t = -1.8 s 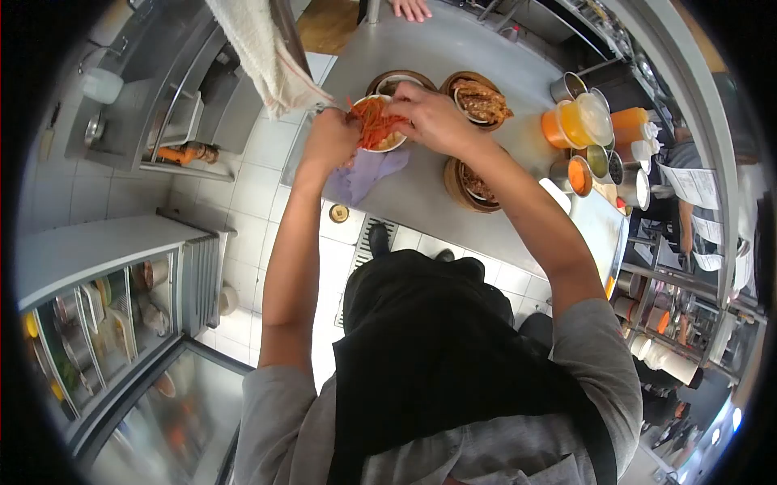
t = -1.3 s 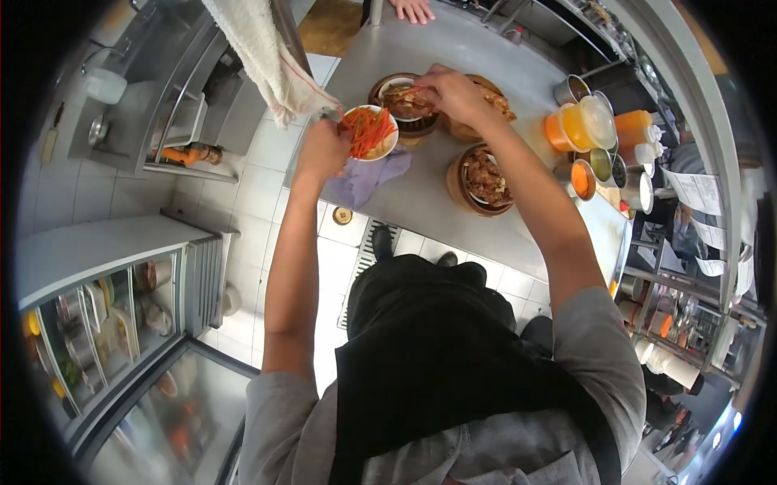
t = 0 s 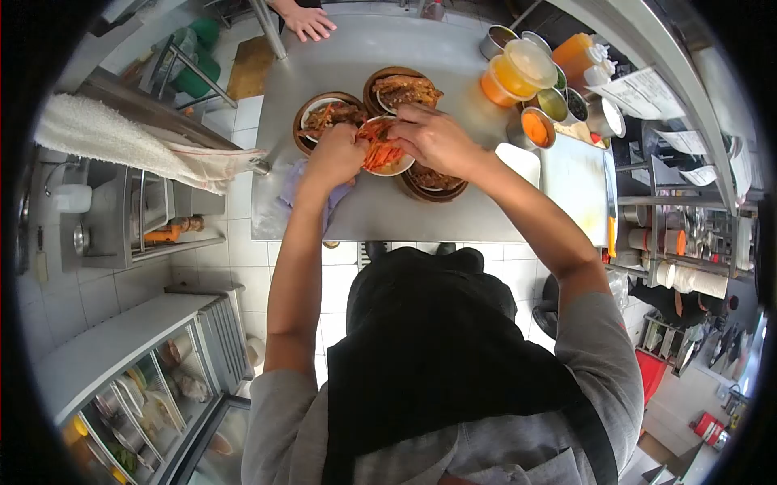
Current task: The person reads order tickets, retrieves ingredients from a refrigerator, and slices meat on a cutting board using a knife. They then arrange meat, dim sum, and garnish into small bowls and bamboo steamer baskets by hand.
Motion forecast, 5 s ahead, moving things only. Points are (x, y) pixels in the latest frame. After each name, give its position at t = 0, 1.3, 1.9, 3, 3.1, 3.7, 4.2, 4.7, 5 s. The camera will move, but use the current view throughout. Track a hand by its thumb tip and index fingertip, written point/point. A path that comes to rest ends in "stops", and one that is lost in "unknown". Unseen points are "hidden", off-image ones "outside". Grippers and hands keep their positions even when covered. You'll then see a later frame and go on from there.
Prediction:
small white bowl of red pepper strips: (385, 147) (584, 148) (582, 128) (595, 137) stops
white paper order ticket: (701, 176) (701, 176) (701, 176) (539, 254) (510, 224) outside outside stops
white paper order ticket: (686, 143) (686, 143) (686, 143) (686, 143) (686, 143) (624, 81) (601, 90) (511, 48) (486, 24)
left hand: (364, 139)/(359, 149) (570, 133)/(565, 142) (572, 122)/(568, 127) (461, 197)/(459, 157) (439, 158)/(436, 130) outside (268, 11)/outside (255, 84)/(268, 60) (309, 170)/(287, 162)
right hand: (402, 141)/(394, 131) (583, 257)/(569, 262) (590, 274)/(582, 274) (504, 225)/(500, 204) (479, 213)/(470, 183) (632, 91)/(618, 76) (597, 110)/(585, 100) (535, 78)/(522, 70) (528, 45)/(512, 36)

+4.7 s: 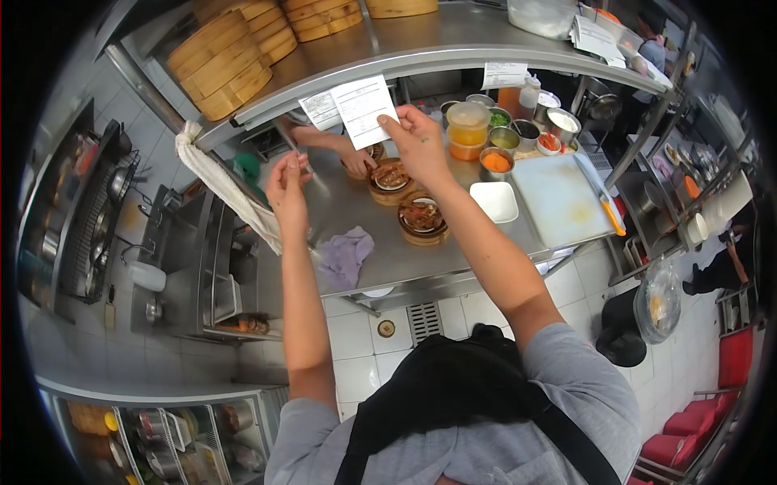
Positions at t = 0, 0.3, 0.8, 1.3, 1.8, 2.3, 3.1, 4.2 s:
white paper order ticket: (365, 112) (354, 109) (350, 103) stops
white paper order ticket: (504, 75) (504, 75) (504, 75) (504, 75) (504, 75) (504, 75) (393, 101) (397, 89)
purple cloth: (346, 257) (346, 257) (348, 250) (347, 256) (354, 270) (345, 234) (350, 240) (350, 240)
left hand: (293, 158)/(297, 151) (340, 234)/(325, 232) (354, 258)/(343, 249) (349, 254)/(341, 241) (358, 257)/(352, 253) (362, 244)/(341, 225) (355, 325)/(351, 320) (350, 484)/outside
right hand: (384, 116)/(383, 116) (371, 106)/(370, 107) (410, 110)/(407, 105) (483, 212)/(479, 212) (377, 292)/(366, 281) (493, 148)/(492, 138) (396, 98)/(396, 92) (420, 333)/(416, 329)

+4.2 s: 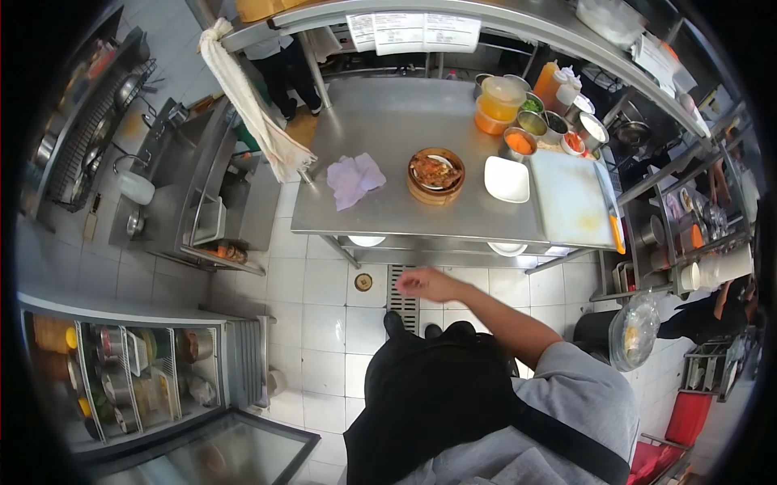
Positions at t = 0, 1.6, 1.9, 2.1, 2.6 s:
purple cloth: (353, 179) (353, 179) (355, 177) (360, 175) (332, 166)
glass refrigerator door: (218, 453) (201, 365) (178, 306) hidden hidden
left hand: (298, 436)/(305, 444) (266, 317)/(257, 308) (348, 200)/(343, 177) (362, 190)/(358, 172) (356, 173)/(350, 170)
right hand: (405, 290)/(401, 284) (397, 284)/(398, 281) (412, 319)/(415, 315) (425, 347)/(429, 344) (472, 407)/(476, 403)

